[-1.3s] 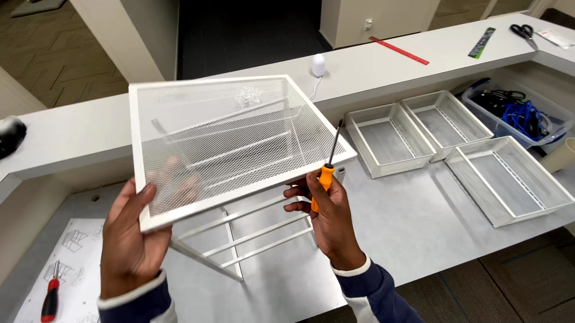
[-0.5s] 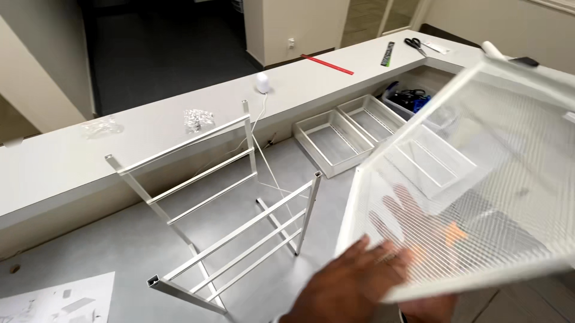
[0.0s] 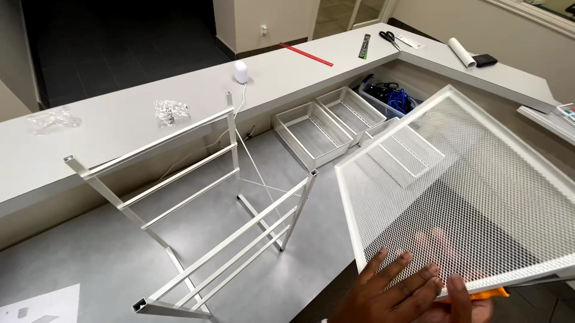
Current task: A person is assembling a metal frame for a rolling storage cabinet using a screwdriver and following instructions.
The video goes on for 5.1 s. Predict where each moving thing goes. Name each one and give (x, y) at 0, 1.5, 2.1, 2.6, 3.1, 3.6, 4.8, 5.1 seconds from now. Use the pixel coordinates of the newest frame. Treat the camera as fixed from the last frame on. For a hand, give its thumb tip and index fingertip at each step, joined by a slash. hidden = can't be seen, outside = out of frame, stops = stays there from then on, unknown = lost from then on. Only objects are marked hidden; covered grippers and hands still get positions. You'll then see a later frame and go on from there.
white mesh top panel: (454, 193) (287, 154) (276, 153) (268, 165) stops
orange-handled screwdriver: hidden (310, 177) (291, 176) (287, 196) (293, 203) (298, 230) (287, 255) (272, 292)
white metal cabinet frame: (207, 211) (207, 211) (207, 211) (207, 211) (207, 211) (207, 211) (193, 237) (182, 258)
left hand: (436, 307)/(437, 283) (311, 231)/(308, 208) (308, 265)/(308, 258) unknown

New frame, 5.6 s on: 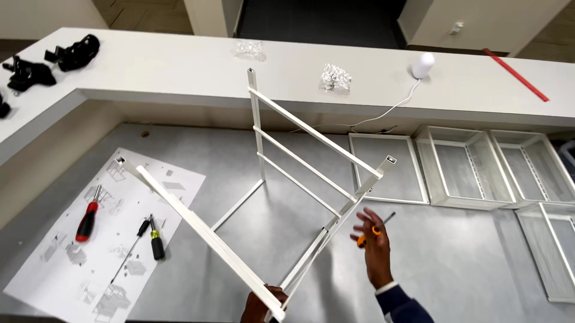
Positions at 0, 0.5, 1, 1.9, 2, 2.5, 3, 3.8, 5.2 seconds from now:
orange-handled screwdriver: (374, 231) (354, 219) (385, 206) (415, 188) (412, 190) (396, 196) (385, 191) (378, 173) outside
white metal cabinet frame: (265, 206) (264, 209) (292, 211) (316, 209) (314, 208) (309, 208) (305, 205) (305, 195) (306, 195)
black caster wheel: hidden hidden hidden hidden hidden outside (236, 314) hidden (243, 289)
black caster wheel: hidden hidden hidden hidden hidden outside (379, 317) (374, 291) (375, 293)
left hand: (276, 314)/(282, 309) (249, 294)/(258, 295) (227, 243)/(235, 237) (236, 181)/(249, 180) (238, 179)/(250, 178) (251, 165)/(257, 165) (250, 163)/(255, 163) (260, 150)/(258, 139) (242, 298)/(238, 291)
right hand: (368, 222)/(366, 210) (341, 216)/(333, 211) (369, 203)/(360, 188) (398, 182)/(390, 162) (395, 182)/(388, 164) (382, 193)/(381, 175) (374, 184)/(369, 174) (366, 172)/(362, 161) outside/(290, 322)

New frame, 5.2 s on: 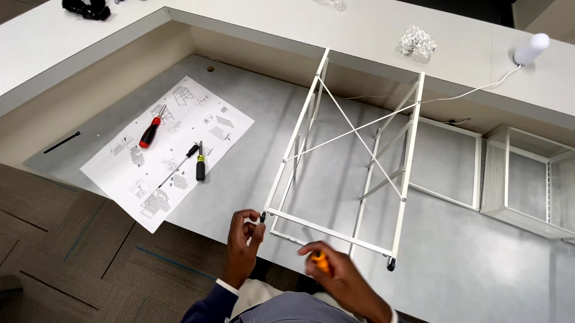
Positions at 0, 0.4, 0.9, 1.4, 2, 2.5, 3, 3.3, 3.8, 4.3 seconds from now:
orange-handled screwdriver: (320, 261) (243, 251) (228, 248) (217, 194) (219, 164) stops
black caster wheel: (263, 216) (263, 216) (263, 216) (263, 216) (263, 216) (263, 216) (265, 211) (266, 215) (267, 222) (269, 230)
left hand: (261, 225)/(259, 218) (240, 248)/(249, 244) (236, 255)/(243, 240) (223, 196)/(219, 193) (222, 180)/(212, 177) (251, 202)/(257, 206) (272, 209)/(278, 220) (273, 205)/(274, 217) (268, 201)/(271, 218) (266, 202)/(272, 217)
right hand: (305, 263)/(299, 258) (243, 252)/(236, 253) (237, 239)/(232, 236) (259, 260)/(255, 257) (263, 275)/(260, 271) (281, 247)/(277, 242) (274, 214)/(262, 195) (279, 213)/(268, 188) (276, 207)/(269, 180) (276, 208)/(271, 177)

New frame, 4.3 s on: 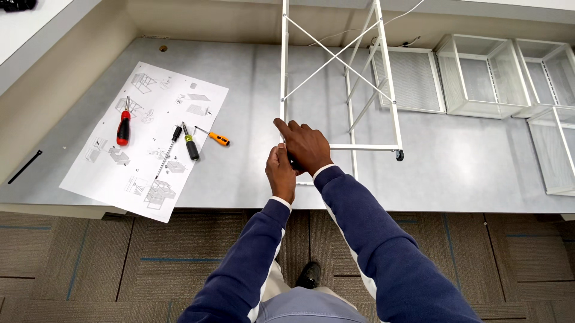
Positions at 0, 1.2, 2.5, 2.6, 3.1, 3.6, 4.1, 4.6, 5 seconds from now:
white metal cabinet frame: (334, 88) (334, 90) (325, 83) (325, 82) (329, 80) (337, 81) (352, 79) (352, 83) (352, 84)
black caster wheel: (295, 164) hidden (170, 174) stops
left hand: (282, 144)/(291, 156) (237, 195)/(247, 197) (150, 182)/(150, 181) (154, 182)/(153, 184) (205, 193)/(204, 192) (290, 202)/(291, 202) (376, 168)/(381, 167) (406, 144)/(404, 143) (410, 143)/(407, 140)
right hand: (291, 149)/(278, 121) (287, 147)/(278, 121) (290, 145)/(287, 132) (290, 145)/(287, 131) (290, 144)/(285, 129) (294, 151)/(291, 126) (409, 159)/(418, 147) (406, 145)/(385, 155) (402, 148)/(388, 161)

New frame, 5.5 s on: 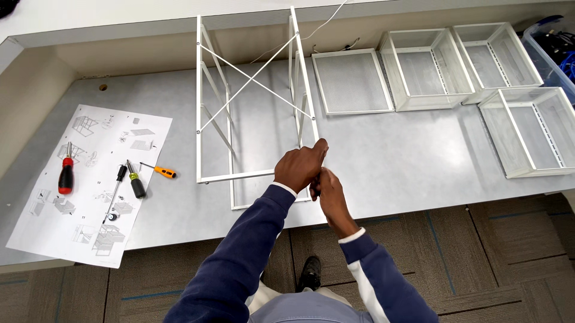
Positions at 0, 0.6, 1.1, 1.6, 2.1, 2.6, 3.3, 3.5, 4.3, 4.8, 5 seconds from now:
orange-handled screwdriver: (161, 170) (161, 170) (161, 170) (161, 170) (161, 170) (161, 170) (161, 170) (161, 170) (161, 170) (172, 172) (173, 179)
black caster wheel: (316, 182) (313, 213) (239, 227) (176, 240) (121, 238) (85, 213) stops
left hand: (322, 155)/(319, 156) (314, 164)/(316, 161) (251, 220)/(247, 215) (184, 237)/(181, 235) (131, 235)/(125, 237) (107, 223)/(98, 226) (208, 207)/(210, 205) (213, 205)/(214, 203) (155, 194)/(150, 181) (189, 177)/(184, 177) (186, 184)/(183, 184)
right hand: (324, 168)/(316, 183) (320, 202)/(309, 212) (256, 212)/(249, 215) (197, 231)/(192, 223) (202, 196)/(207, 178) (206, 198)/(208, 178) (207, 193)/(208, 173) (224, 191)/(225, 175) (238, 189)/(236, 174) stops

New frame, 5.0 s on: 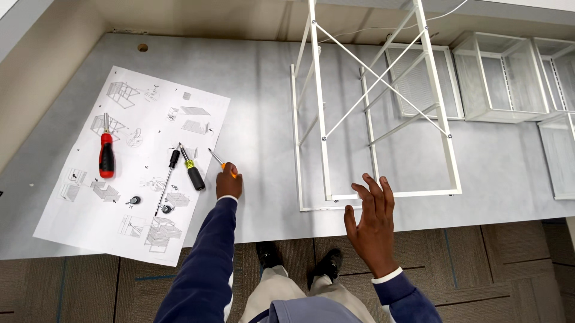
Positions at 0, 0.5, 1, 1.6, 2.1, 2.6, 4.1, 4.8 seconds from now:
orange-handled screwdriver: (226, 167) (292, 217) (329, 256) (336, 254) (337, 256) (335, 254) (333, 254) (330, 253)
left hand: (238, 174)/(235, 173) (300, 235)/(289, 224) (326, 272)/(321, 260) (334, 269)/(326, 260) (335, 268)/(328, 259) (334, 269)/(326, 259) (331, 268)/(324, 260) (336, 260)/(327, 257)
right hand: (352, 205)/(354, 187) (357, 221)/(347, 194) (329, 243)/(324, 217) (335, 239)/(330, 209) (337, 239)/(331, 210) (335, 239)/(329, 210) (333, 239)/(328, 210) (325, 236)/(322, 212)

